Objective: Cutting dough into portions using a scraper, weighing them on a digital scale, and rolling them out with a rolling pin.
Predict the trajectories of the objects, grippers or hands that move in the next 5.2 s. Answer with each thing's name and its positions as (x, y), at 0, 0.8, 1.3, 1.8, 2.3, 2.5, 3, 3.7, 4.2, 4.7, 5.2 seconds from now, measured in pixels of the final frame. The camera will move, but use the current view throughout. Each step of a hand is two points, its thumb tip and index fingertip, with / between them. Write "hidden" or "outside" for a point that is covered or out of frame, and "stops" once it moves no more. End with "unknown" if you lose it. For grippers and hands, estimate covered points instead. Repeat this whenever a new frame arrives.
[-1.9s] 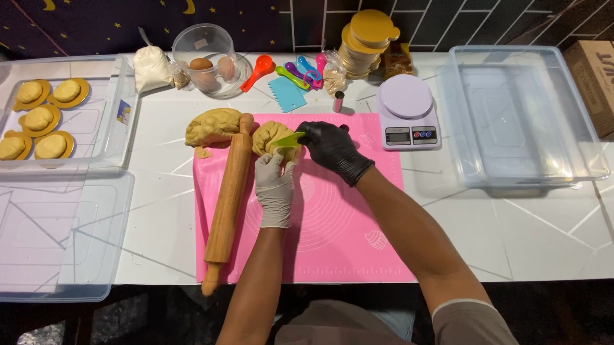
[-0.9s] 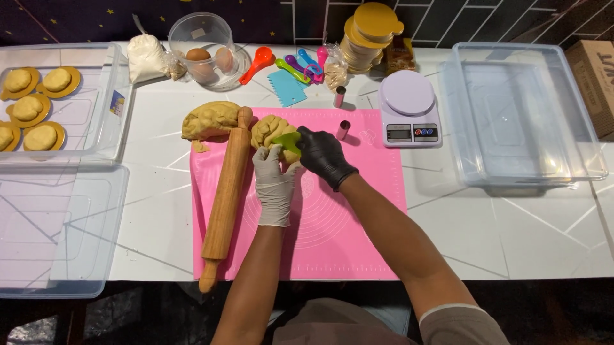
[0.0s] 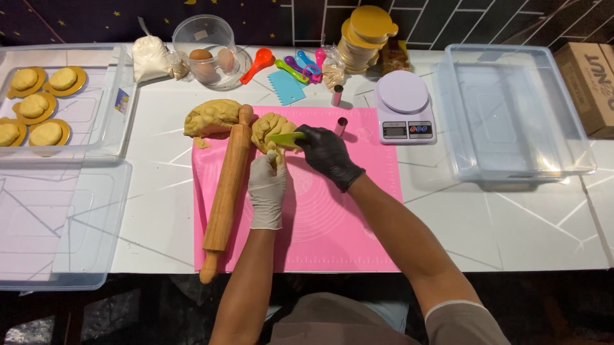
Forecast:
green plastic dough scraper: (286, 139) (264, 140) (282, 143) (294, 141) (288, 143) (272, 141) (262, 140) (287, 142) (291, 144) (297, 142) (297, 142)
walnut-sized dough portion: (277, 156) (279, 162) (278, 162) (270, 166) (266, 163) (271, 169) (272, 170) (281, 169) (293, 181) (316, 177) (321, 181)
left hand: (282, 158)/(276, 153) (284, 165)/(278, 158) (284, 169)/(268, 148) (276, 169)/(264, 155) (273, 167)/(256, 149) (279, 175)/(264, 159) (281, 176)/(271, 164) (289, 175)/(278, 169) (299, 189)/(292, 174) (317, 185)/(320, 169) (322, 190)/(321, 174)
right hand: (295, 141)/(292, 135) (278, 141)/(265, 130) (286, 145)/(285, 135) (304, 144)/(303, 139) (298, 147)/(301, 137) (281, 144)/(280, 135) (274, 146)/(264, 128) (296, 146)/(298, 138) (308, 152)/(316, 125) (312, 187)/(313, 165) (323, 191)/(325, 170)

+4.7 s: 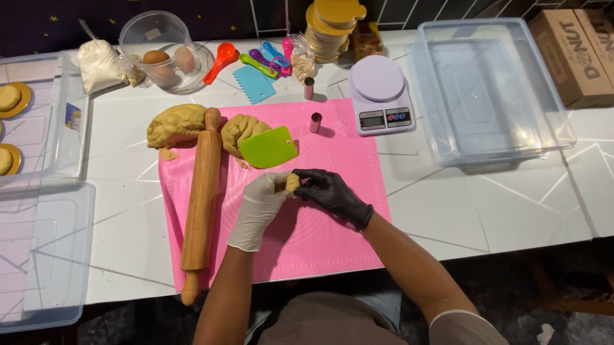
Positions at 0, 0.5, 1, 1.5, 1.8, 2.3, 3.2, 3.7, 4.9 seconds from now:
green plastic dough scraper: (268, 148) (268, 148) (268, 148) (268, 148) (268, 148) (268, 148) (268, 148) (270, 147) (275, 169)
walnut-sized dough portion: (293, 183) (299, 185) (293, 182) (294, 182) (299, 185) (309, 182) (379, 75) stops
left hand: (296, 189)/(298, 171) (301, 193)/(299, 177) (297, 189)/(290, 188) (299, 188)/(295, 181) (291, 191)/(291, 179) (291, 185)/(293, 172) (258, 168)/(257, 162) (254, 170)/(244, 159) (256, 173)/(256, 167)
right hand: (289, 194)/(288, 170) (302, 196)/(302, 173) (389, 144)/(389, 119) (359, 153)/(356, 136) (303, 197)/(296, 174) (306, 196)/(307, 178) (386, 88)/(399, 78) (294, 172)/(298, 149) (286, 175)/(285, 167)

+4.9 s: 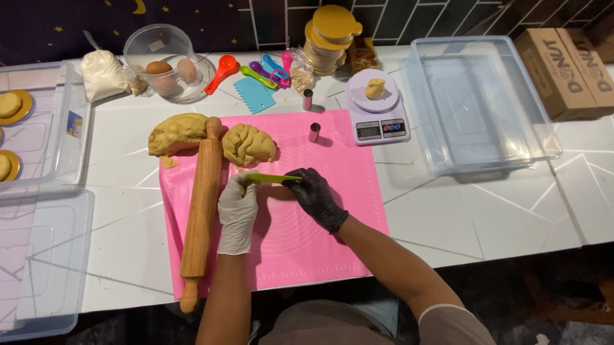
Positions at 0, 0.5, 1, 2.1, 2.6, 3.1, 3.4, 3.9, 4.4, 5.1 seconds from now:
green plastic dough scraper: (273, 177) (234, 149) (224, 153) (234, 157) (244, 166) (256, 158) (260, 162) (255, 154) (246, 155) (269, 160)
small dough piece: hidden hidden hidden hidden hidden hidden hidden hidden (253, 185) (273, 188)
left hand: (254, 181)/(254, 175) (252, 181)/(251, 176) (252, 180)/(249, 173) (245, 181)/(238, 170) (245, 181)/(239, 173) (250, 172)/(240, 171) (252, 173)/(223, 160) (258, 166)/(234, 160) (256, 185)/(253, 187) (276, 190)/(269, 175)
right hand: (284, 183)/(283, 175) (251, 152)/(252, 144) (232, 149)/(228, 143) (237, 149)/(226, 143) (262, 162)/(243, 157) (273, 160)/(269, 154) (275, 158)/(270, 156) (270, 156)/(268, 147) (264, 156)/(254, 147) (293, 188)/(286, 168)

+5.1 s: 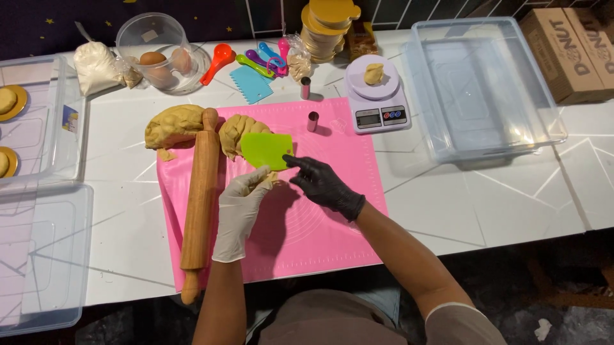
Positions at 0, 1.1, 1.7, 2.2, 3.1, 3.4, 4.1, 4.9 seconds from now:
green plastic dough scraper: (266, 150) (267, 152) (267, 152) (267, 152) (267, 152) (267, 152) (267, 152) (315, 163)
small dough piece: (270, 179) (303, 175) (338, 147) (381, 85) (382, 86) (382, 86) (316, 167) (317, 172)
left hand: (272, 181)/(266, 165) (250, 166)/(249, 151) (253, 169)/(252, 155) stops
right hand: (291, 179)/(283, 158) (300, 187)/(293, 179) (333, 152)/(335, 141) (381, 92)/(390, 83) (332, 170)/(334, 167) (382, 103)/(385, 97) (315, 175)/(314, 160) (333, 164)/(330, 156)

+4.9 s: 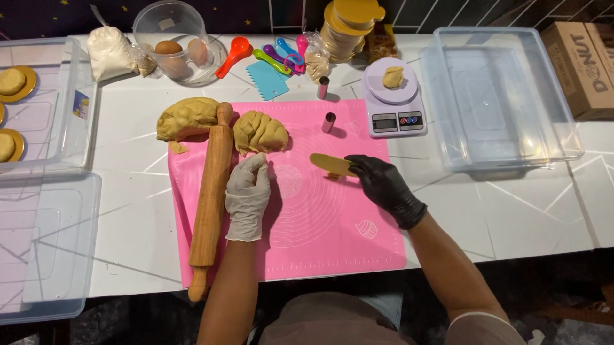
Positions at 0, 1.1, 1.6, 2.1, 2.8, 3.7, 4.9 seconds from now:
green plastic dough scraper: (332, 165) (327, 171) (331, 159) (321, 157) (264, 146) (266, 140) (266, 140)
small dough piece: (333, 175) (333, 175) (333, 175) hidden hidden (374, 146) (402, 91)
small dough offcut: hidden hidden hidden (315, 175) hidden (278, 156) (278, 156)
right hand: (350, 167)/(347, 159) (352, 175)/(344, 169) (344, 164)/(344, 155) (324, 164)/(325, 153) (285, 141)/(267, 129) (368, 150)/(373, 141) (362, 179)/(364, 178)

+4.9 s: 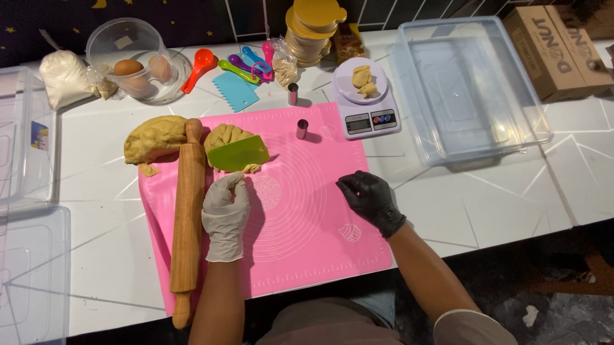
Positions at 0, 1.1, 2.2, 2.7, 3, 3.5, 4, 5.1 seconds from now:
green plastic dough scraper: (237, 153) (237, 153) (293, 169) (292, 167) (296, 169) (233, 158) (238, 152) (238, 152)
small dough piece: (368, 90) (301, 176) (293, 183) (293, 183) (293, 183) (294, 182) (294, 182) (367, 89)
left hand: (243, 183)/(242, 176) (242, 178)/(241, 172) (250, 176)/(248, 166) (250, 176)/(247, 165) (250, 177)/(247, 166) (246, 179)/(245, 171) (266, 183)/(266, 178) (255, 179)/(251, 181)
right hand: (338, 182)/(340, 181) (303, 177)/(299, 172) (313, 179)/(308, 165) (309, 176)/(302, 163) (302, 177)/(304, 164) (253, 149)/(239, 140) (301, 194)/(292, 176) (374, 90)/(372, 81)

